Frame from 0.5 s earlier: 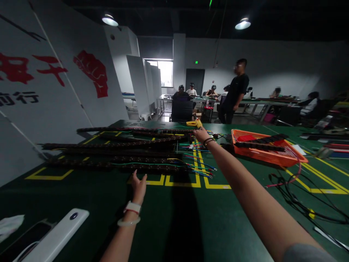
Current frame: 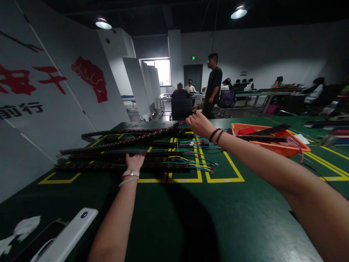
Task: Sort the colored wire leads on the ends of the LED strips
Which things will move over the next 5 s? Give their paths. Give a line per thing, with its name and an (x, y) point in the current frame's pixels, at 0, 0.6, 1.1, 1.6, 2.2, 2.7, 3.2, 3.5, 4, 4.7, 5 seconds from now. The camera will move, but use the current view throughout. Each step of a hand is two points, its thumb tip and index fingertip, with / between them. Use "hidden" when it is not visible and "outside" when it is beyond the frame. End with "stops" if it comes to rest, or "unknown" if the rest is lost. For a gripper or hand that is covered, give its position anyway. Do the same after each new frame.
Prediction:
long black LED strip with red, yellow and blue leads: (134, 140) (130, 156) (116, 178) (123, 187) (120, 187) (121, 187) (127, 189) (124, 189) (123, 190) (125, 188) (122, 187)
left hand: (127, 153)/(138, 148) (115, 153)/(125, 148) (114, 177)/(121, 171) (125, 187)/(130, 182) (188, 220)/(196, 220) (214, 203)/(224, 207) (215, 199)/(221, 201) (213, 197)/(223, 200) (215, 198)/(221, 199) (215, 198)/(221, 201) (214, 200)/(218, 198)
right hand: (189, 122)/(189, 124) (195, 163)/(192, 159) (215, 184)/(212, 181) (217, 189)/(211, 185) (211, 200)/(211, 197) (212, 199)/(212, 201) (215, 200)/(215, 203) (215, 202)/(212, 196) (218, 202)/(217, 206) (220, 202)/(215, 200) (217, 196)/(216, 196)

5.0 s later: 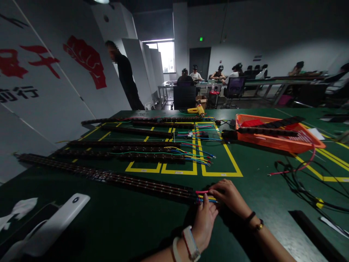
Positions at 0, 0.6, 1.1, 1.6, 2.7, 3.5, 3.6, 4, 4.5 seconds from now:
left hand: (206, 195)/(211, 193) (205, 195)/(213, 191) (205, 195)/(211, 193) (206, 193)/(214, 199) (218, 201)/(223, 205) (204, 190)/(208, 186) (204, 190)/(208, 188) (204, 189)/(207, 190) (203, 190)/(210, 187)
right hand: (209, 191)/(209, 191) (215, 198)/(217, 198) (214, 195)/(219, 201) (211, 188)/(215, 192) (213, 197)/(213, 184) (206, 191)/(204, 189) (208, 194)/(203, 190) (210, 195)/(204, 187) (209, 191)/(212, 192)

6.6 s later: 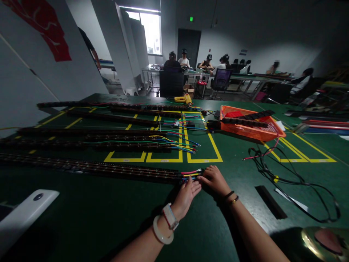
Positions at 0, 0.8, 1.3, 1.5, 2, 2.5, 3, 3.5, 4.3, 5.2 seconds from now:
left hand: (191, 177)/(198, 179) (203, 185)/(209, 196) (200, 183)/(203, 188) (198, 180)/(201, 182) (190, 174)/(199, 178) (190, 175)/(196, 177) (189, 175)/(198, 177) stops
right hand: (198, 177)/(205, 181) (193, 182)/(191, 169) (191, 179)/(189, 169) (192, 178)/(192, 177) (192, 178)/(195, 180) (194, 182)/(189, 181) (198, 184)/(196, 174) (199, 179)/(200, 180) (202, 173)/(205, 177) (201, 173)/(205, 177)

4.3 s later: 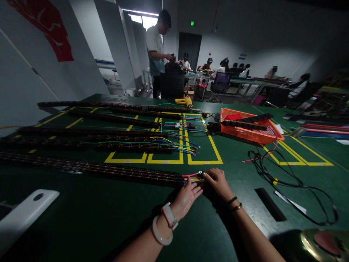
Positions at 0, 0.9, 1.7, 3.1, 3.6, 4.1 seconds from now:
long black LED strip with red, yellow and blue leads: (86, 168) (87, 169) (86, 168) (83, 154) (86, 148) (89, 142)
left hand: (191, 178)/(199, 178) (191, 178)/(200, 180) (205, 188)/(211, 197) (95, 152)/(89, 152) unknown
right hand: (203, 175)/(205, 179) (201, 175)/(206, 178) (201, 178)/(205, 174) (186, 158)/(181, 154) (182, 158)/(178, 153) (182, 154)/(178, 148)

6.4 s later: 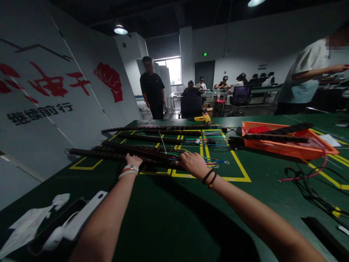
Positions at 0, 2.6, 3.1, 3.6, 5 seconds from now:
black LED strip with green lead and zip tie: (139, 151) (128, 173) stops
left hand: (128, 151)/(136, 148) (203, 198)/(203, 190) unknown
right hand: (179, 161)/(183, 160) (200, 193)/(201, 194) (206, 198)/(201, 192) (211, 190)/(210, 193) (211, 194)/(211, 194)

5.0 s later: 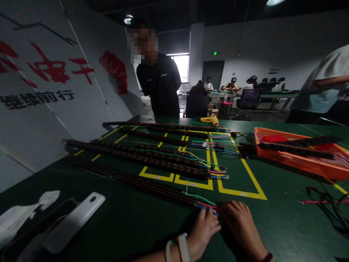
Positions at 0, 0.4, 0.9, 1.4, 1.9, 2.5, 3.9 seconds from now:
left hand: (211, 207)/(215, 210) (227, 239)/(222, 241) (224, 231)/(221, 233) (223, 228)/(219, 228) (234, 241)/(227, 252) (209, 202)/(212, 206) (210, 205)/(211, 206)
right hand: (220, 210)/(220, 209) (221, 210)/(221, 209) (222, 213)/(221, 211) (220, 214)/(217, 207) (214, 211)/(212, 203) (212, 207)/(212, 213) (215, 209)/(214, 213)

